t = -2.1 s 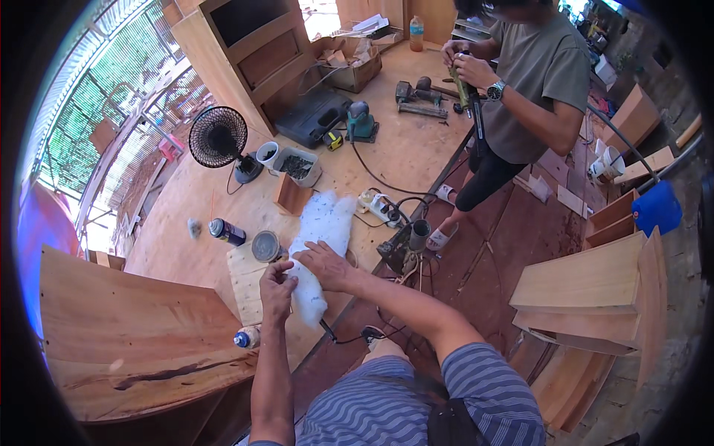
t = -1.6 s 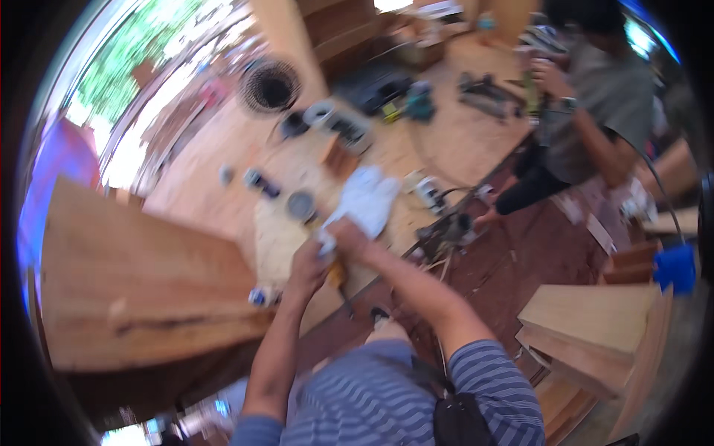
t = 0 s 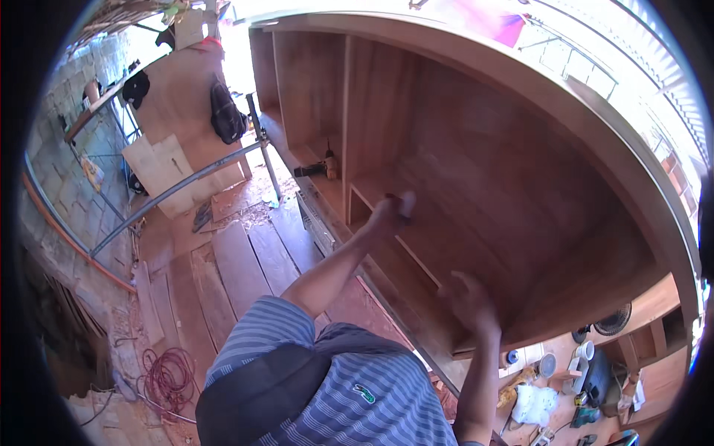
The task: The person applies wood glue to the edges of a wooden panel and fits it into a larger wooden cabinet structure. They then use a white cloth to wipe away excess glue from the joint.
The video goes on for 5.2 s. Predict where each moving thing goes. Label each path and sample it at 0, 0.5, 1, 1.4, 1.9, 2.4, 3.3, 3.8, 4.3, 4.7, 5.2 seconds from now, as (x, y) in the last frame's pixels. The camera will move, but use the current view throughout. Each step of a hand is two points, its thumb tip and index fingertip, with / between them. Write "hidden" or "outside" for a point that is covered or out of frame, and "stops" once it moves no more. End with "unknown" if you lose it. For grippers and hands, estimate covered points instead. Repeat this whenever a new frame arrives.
small white cotton wad: (406, 204) (405, 192) (427, 156) (443, 168) (436, 164) (478, 200) (526, 264) (428, 164) (435, 195) (443, 199) (444, 197)
left hand: (403, 218)/(400, 213) (406, 192)/(407, 186) (440, 160)/(436, 161) (449, 173)/(445, 174) (443, 171)/(440, 171) (482, 202)/(481, 203) (524, 267)/(522, 263) (428, 173)/(430, 168) (434, 204)/(433, 190) (437, 214)/(436, 201) (379, 213)/(388, 218)
right hand: (445, 312)/(458, 287) (432, 254)/(444, 236) (430, 254)/(445, 234) (434, 259)/(449, 238) (429, 255)/(447, 236) (431, 261)/(447, 237) (433, 263)/(448, 237) (429, 254)/(447, 232) (430, 257)/(448, 234) (419, 269)/(429, 263) (475, 351)/(498, 353)

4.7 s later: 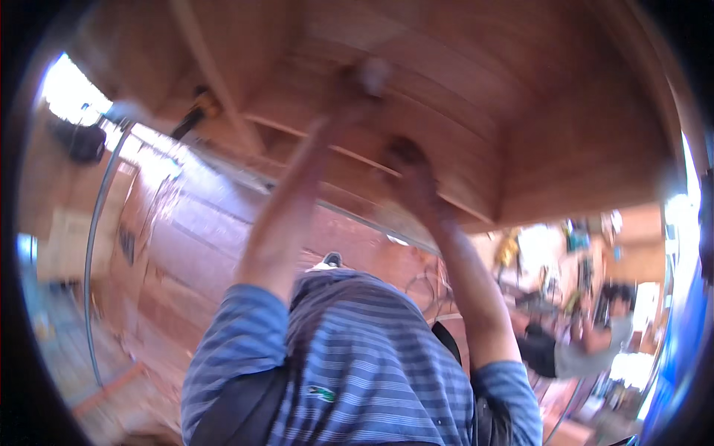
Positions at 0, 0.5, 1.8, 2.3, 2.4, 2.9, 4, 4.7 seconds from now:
large wooden cabinet: (379, 84) (379, 84) (379, 84) (364, 81) (371, 79) (384, 86) (354, 96) (347, 94)
left hand: (372, 95)/(364, 81) (300, 127)/(310, 124) (255, 138)/(271, 130) (288, 119)/(295, 131) (298, 117)/(304, 125) (305, 116)/(308, 120) (214, 102)/(235, 113) (269, 183)/(273, 191)
right hand: (384, 173)/(391, 161) (476, 234)/(499, 228) (535, 231)/(525, 212) (531, 210)/(523, 196) (536, 207)/(525, 190) (534, 207)/(521, 189) (530, 216)/(522, 200) (522, 247)/(515, 235)

